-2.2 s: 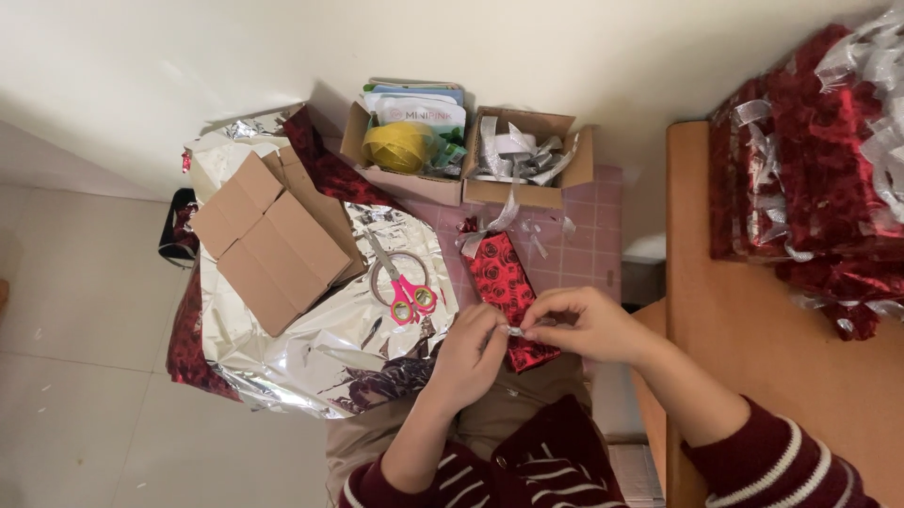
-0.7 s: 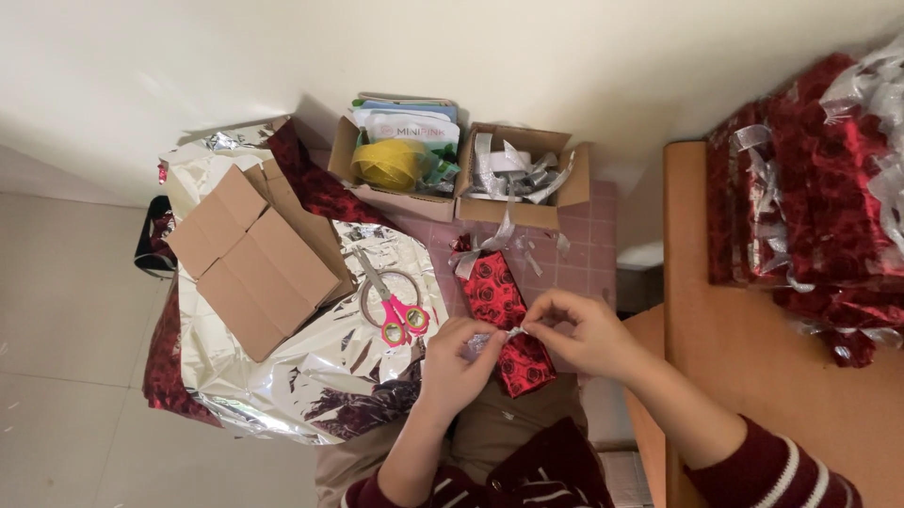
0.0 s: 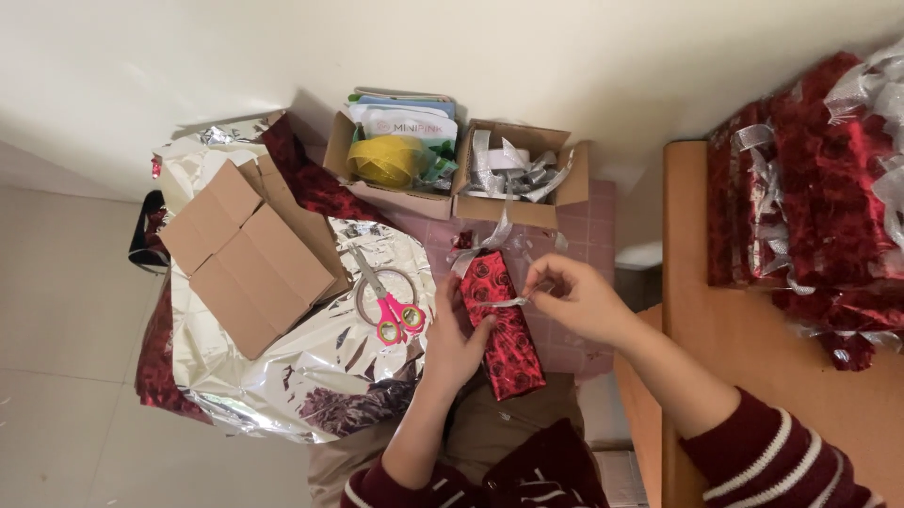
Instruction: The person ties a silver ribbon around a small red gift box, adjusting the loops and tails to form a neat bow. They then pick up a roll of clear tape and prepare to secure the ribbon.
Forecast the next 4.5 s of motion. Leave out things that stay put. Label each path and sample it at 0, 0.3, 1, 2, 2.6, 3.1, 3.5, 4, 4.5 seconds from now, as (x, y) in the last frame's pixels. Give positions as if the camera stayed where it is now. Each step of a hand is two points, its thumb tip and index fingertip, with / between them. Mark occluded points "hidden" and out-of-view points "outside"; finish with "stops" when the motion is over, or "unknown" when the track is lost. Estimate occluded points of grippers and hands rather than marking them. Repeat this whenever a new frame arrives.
small strip of tape: (504, 302) (507, 301) (527, 311) hidden hidden hidden hidden hidden hidden
left hand: (494, 320)/(453, 273) (492, 326)/(479, 287) (481, 347)/(448, 326) (531, 344)/(470, 277) (516, 320)/(475, 282) (513, 317)/(469, 283) (517, 323)/(473, 279) (490, 317)/(450, 275) (503, 334)/(460, 278)
right hand: (533, 300)/(529, 287) (535, 302)/(524, 280) (532, 311)/(536, 300) (528, 313)/(525, 297) (543, 323)/(539, 310) (538, 331)/(520, 328) (538, 326)/(519, 326) stops

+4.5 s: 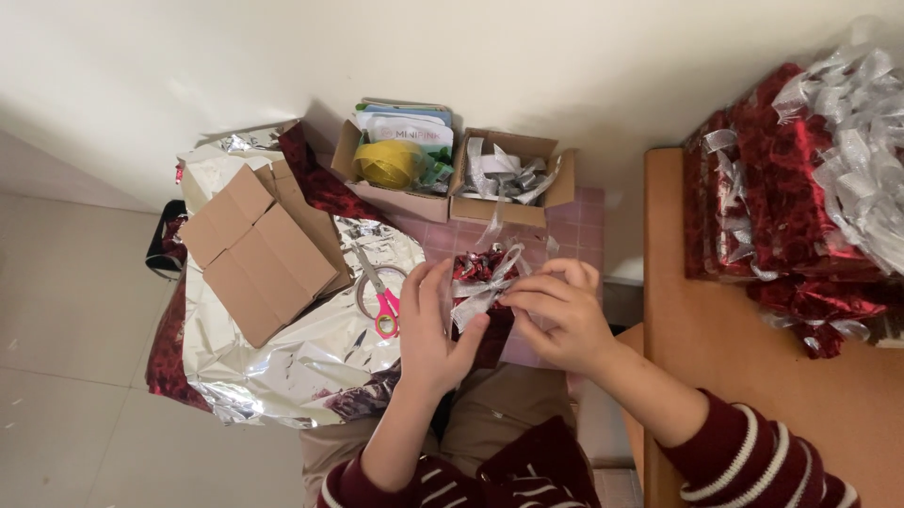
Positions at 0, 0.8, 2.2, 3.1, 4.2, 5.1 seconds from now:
red wrapped gift box with silver bow: (482, 296) (480, 294) (504, 323) (497, 319) (487, 314) (487, 314)
pink-handled scissors: (384, 298) (384, 298) (384, 298) (384, 298) (395, 294) (421, 315)
roll of tape: (383, 292) (383, 292) (383, 292) (383, 292) (383, 292) (370, 310)
left hand: (487, 314)/(448, 263) (495, 313)/(453, 265) (484, 280)/(451, 257) (478, 292)/(439, 259) (372, 338)/(384, 318) (360, 339)/(368, 332)
right hand: (514, 307)/(504, 305) (510, 299)/(503, 290) (492, 292)/(491, 256) (484, 283)/(490, 252) (399, 342)/(395, 319) (411, 345)/(412, 308)

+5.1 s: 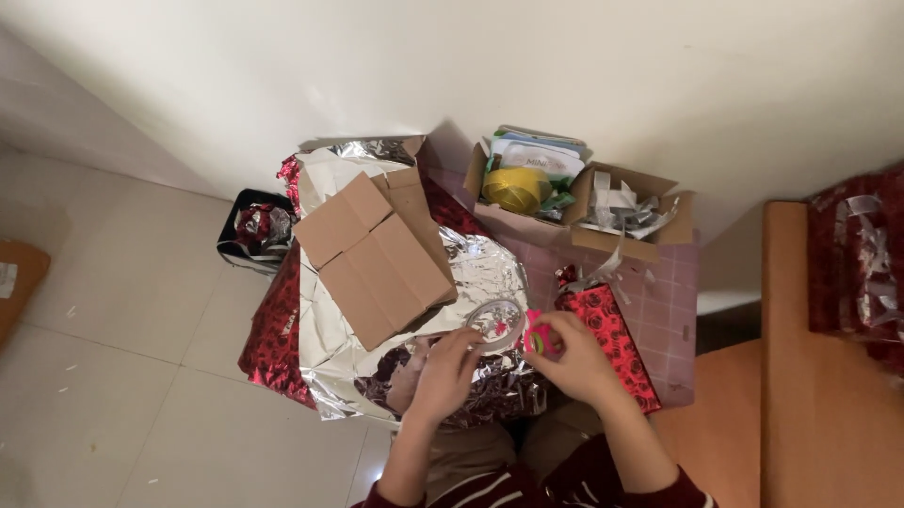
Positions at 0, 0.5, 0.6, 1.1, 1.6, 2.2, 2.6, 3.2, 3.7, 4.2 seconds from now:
pink-handled scissors: (531, 333) (510, 341) (505, 342) (505, 321) stops
roll of tape: (494, 325) (494, 316) (497, 319) (556, 338) (595, 353) (589, 367) (591, 377) (582, 375) stops
left hand: (479, 351)/(487, 345) (481, 351)/(489, 340) (483, 354)/(493, 344) (540, 372)/(550, 365) (609, 395)/(568, 322) (575, 389)/(580, 346) (606, 426)/(561, 336) (589, 405)/(573, 349) (590, 411)/(571, 345) (593, 416)/(568, 339)
right hand: (530, 363)/(532, 327) (506, 360)/(507, 339) (512, 348)/(507, 332) (583, 352)/(562, 345) (604, 372)/(589, 380) (605, 397)/(588, 386) (586, 414)/(576, 400) (597, 382)/(588, 327) (606, 366)/(604, 361) (599, 363)/(597, 354)

